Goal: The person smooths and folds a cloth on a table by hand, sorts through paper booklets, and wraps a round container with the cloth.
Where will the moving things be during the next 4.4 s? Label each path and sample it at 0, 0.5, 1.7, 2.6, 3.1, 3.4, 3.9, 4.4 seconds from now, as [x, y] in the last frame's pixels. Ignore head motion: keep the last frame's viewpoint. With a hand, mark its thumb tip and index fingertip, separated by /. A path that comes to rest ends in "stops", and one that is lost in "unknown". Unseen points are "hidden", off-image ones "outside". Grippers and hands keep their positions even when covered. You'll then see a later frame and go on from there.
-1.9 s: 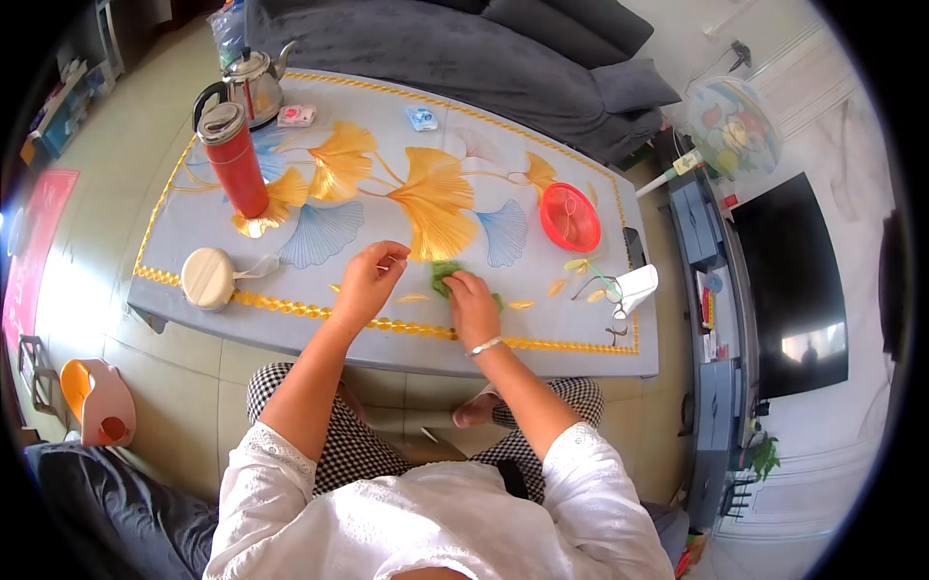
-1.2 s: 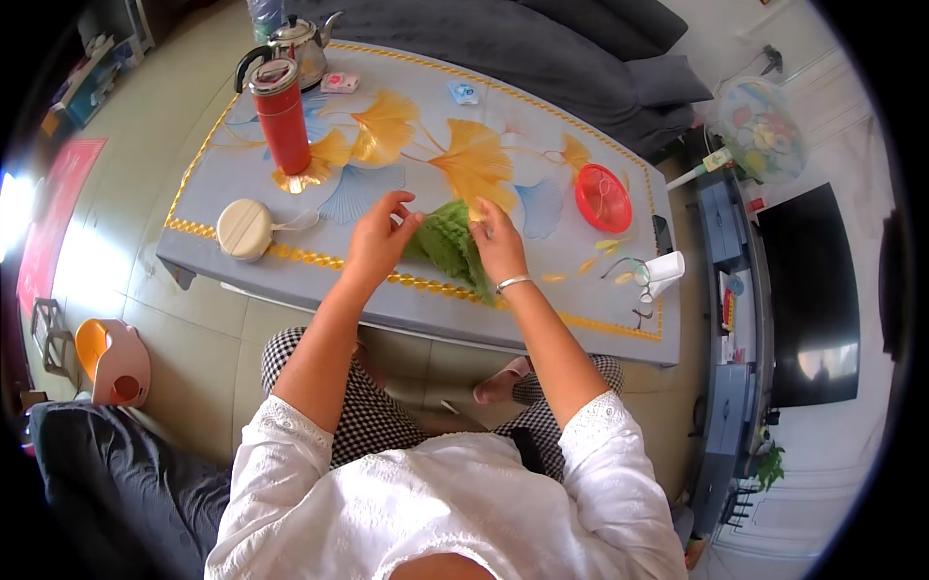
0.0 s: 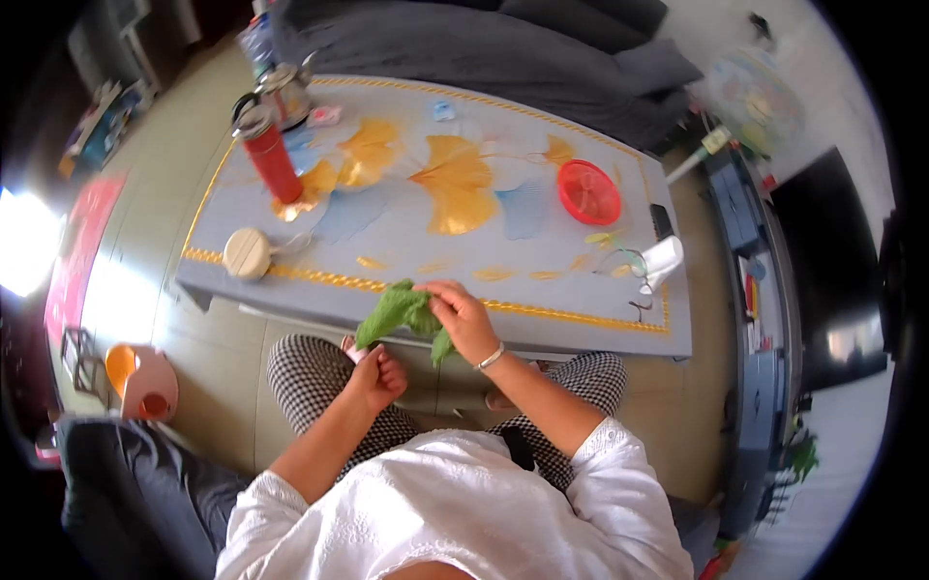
green cloth: [402, 313] [448, 286] [349, 251] [424, 216] [452, 230] [371, 239] [402, 275] [431, 299]
round cream container with strap: [247, 254] [247, 254] [247, 254] [276, 245] [394, 257] [374, 269] [385, 260] [407, 244]
left hand: [376, 341]/[380, 353] [497, 203]/[487, 214] [176, 189]/[171, 183] [289, 260]/[269, 217] [407, 285]/[374, 221] [390, 278]/[362, 242] [389, 263]/[374, 238] [405, 232]/[385, 218]
right hand: [431, 300]/[420, 286] [464, 296]/[464, 272] [364, 288]/[356, 258] [440, 240]/[443, 213] [458, 224]/[455, 217] [382, 253]/[376, 235] [410, 229]/[399, 221] [444, 253]/[429, 252]

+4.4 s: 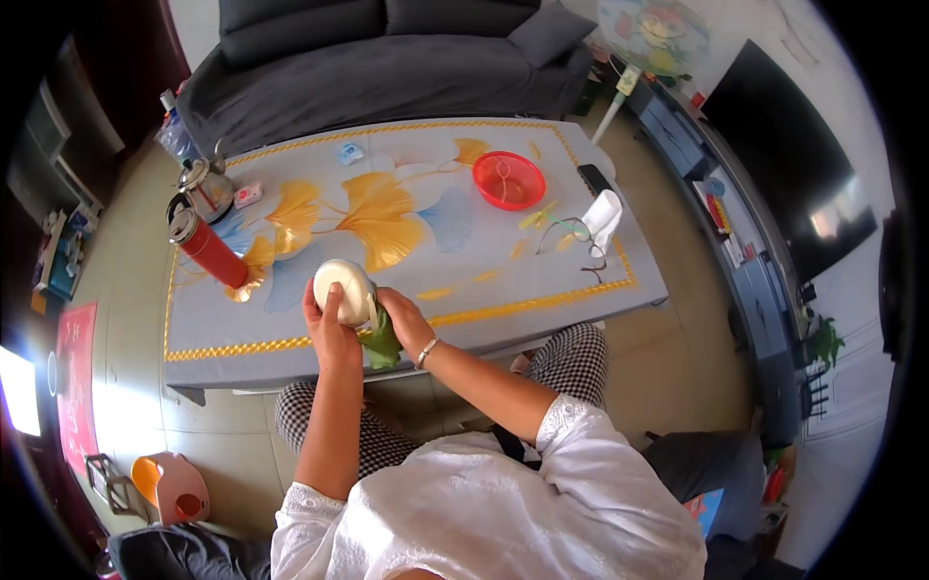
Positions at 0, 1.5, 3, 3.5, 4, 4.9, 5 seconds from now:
green cloth: [380, 333] [398, 326] [348, 236] [316, 321] [333, 218] [370, 266] [368, 240]
round cream container with strap: [343, 291] [509, 239] stops
left hand: [335, 282]/[317, 275] [354, 295]/[360, 286] [349, 256]/[333, 227] [315, 345]/[296, 314] [338, 229]/[325, 206] [380, 285]/[359, 256] [375, 262]/[357, 237]
right hand: [376, 289]/[366, 292] [406, 320]/[390, 298] [350, 248]/[342, 225] [325, 341]/[306, 314] [343, 227]/[335, 209] [382, 283]/[370, 258] [380, 251]/[368, 227]

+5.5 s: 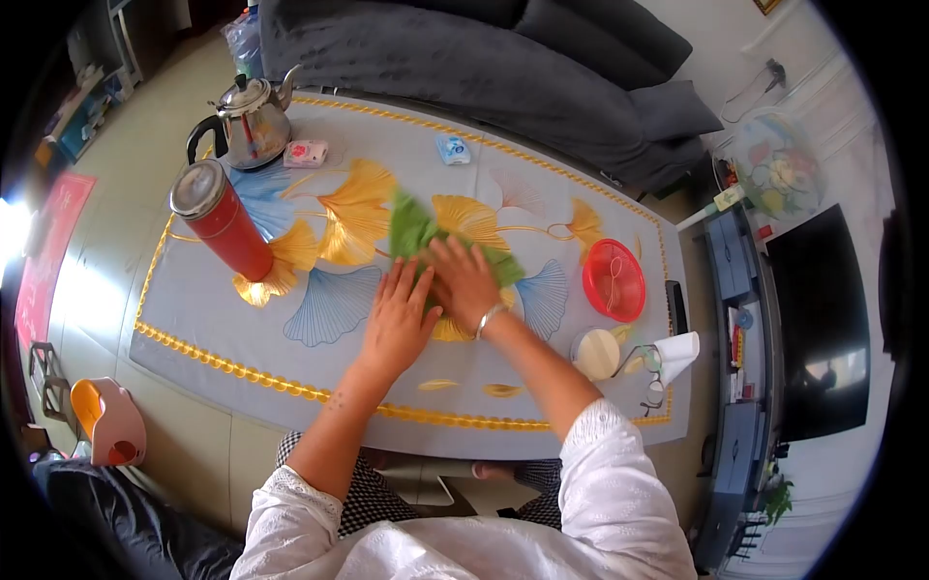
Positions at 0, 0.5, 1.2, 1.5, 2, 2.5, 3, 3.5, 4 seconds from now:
green cloth: [440, 246] [430, 319] [417, 338] [428, 330] [359, 232] [449, 296] [457, 302] stops
small blue patterned packet: [453, 151] [452, 149] [399, 254] [370, 262] [373, 256] [376, 248] [346, 254] [354, 255] [535, 292]
small pink packet: [305, 154] [305, 154] [305, 154] [305, 154] [305, 154] [305, 154] [301, 154] [365, 231] [560, 286]
left hand: [437, 305]/[430, 265] [442, 312]/[430, 274] [380, 255]/[381, 243] [354, 255]/[354, 243] [359, 259]/[369, 235] [337, 254]/[343, 233] [311, 256]/[311, 244] [319, 251]/[323, 240] [450, 294]/[444, 271]
right hand: [434, 284]/[428, 250] [454, 181]/[451, 156] [421, 236]/[409, 233] [400, 334]/[386, 310] [361, 261]/[356, 238] [422, 251]/[429, 233] [306, 168]/[302, 142] [370, 229]/[364, 222] [547, 299]/[556, 272]

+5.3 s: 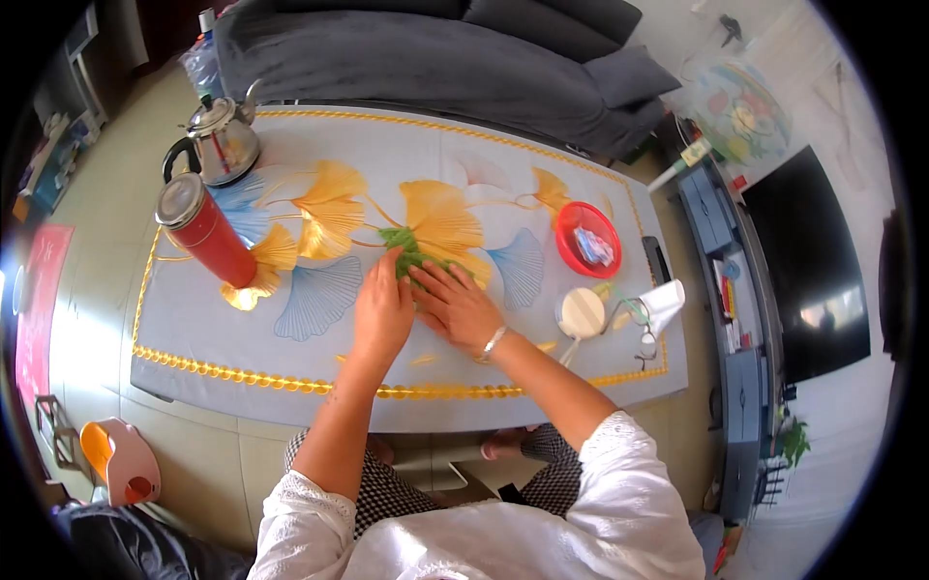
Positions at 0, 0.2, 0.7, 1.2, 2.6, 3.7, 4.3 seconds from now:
green cloth: [409, 254] [427, 219] [408, 208] [427, 285] [317, 227] [488, 373] [319, 349]
left hand: [404, 275]/[399, 247] [384, 281]/[380, 256] [379, 260]/[376, 235] [361, 280]/[360, 261] [332, 263]/[324, 237] [502, 408]/[486, 369] [309, 371]/[290, 335]
right hand: [427, 306]/[409, 279] [421, 247]/[410, 219] [395, 274]/[383, 244] [448, 294]/[434, 267] [328, 285]/[319, 257] [511, 437]/[498, 415] [346, 408]/[319, 383]

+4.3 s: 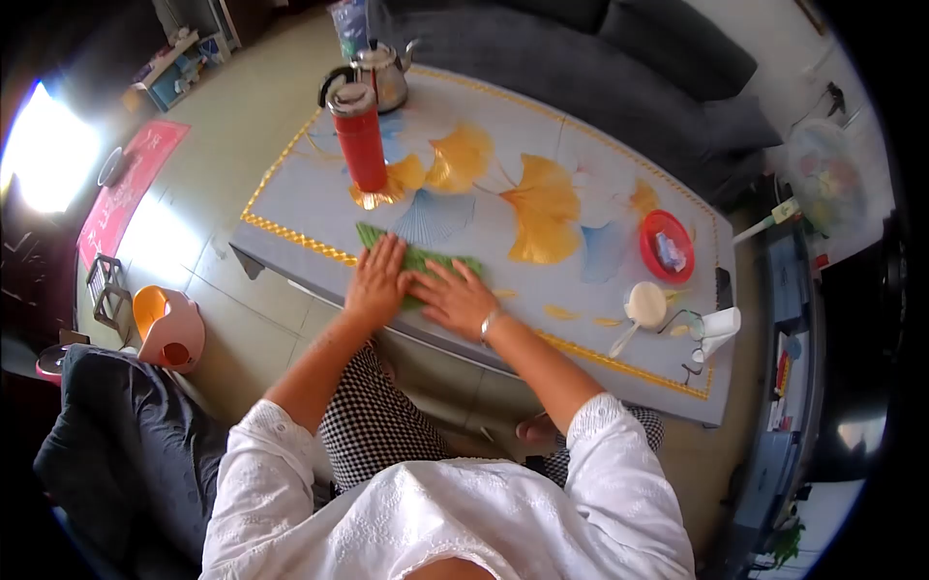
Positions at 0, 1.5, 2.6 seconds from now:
green cloth: [415, 264] [382, 257] [385, 258]
red thermos with steel lid: [360, 139] [360, 139] [651, 231]
left hand: [405, 270]/[400, 236] [388, 247]/[359, 215] [389, 247]/[363, 215]
right hand: [425, 309]/[411, 281] [352, 192]/[398, 132] [629, 235]/[672, 230]

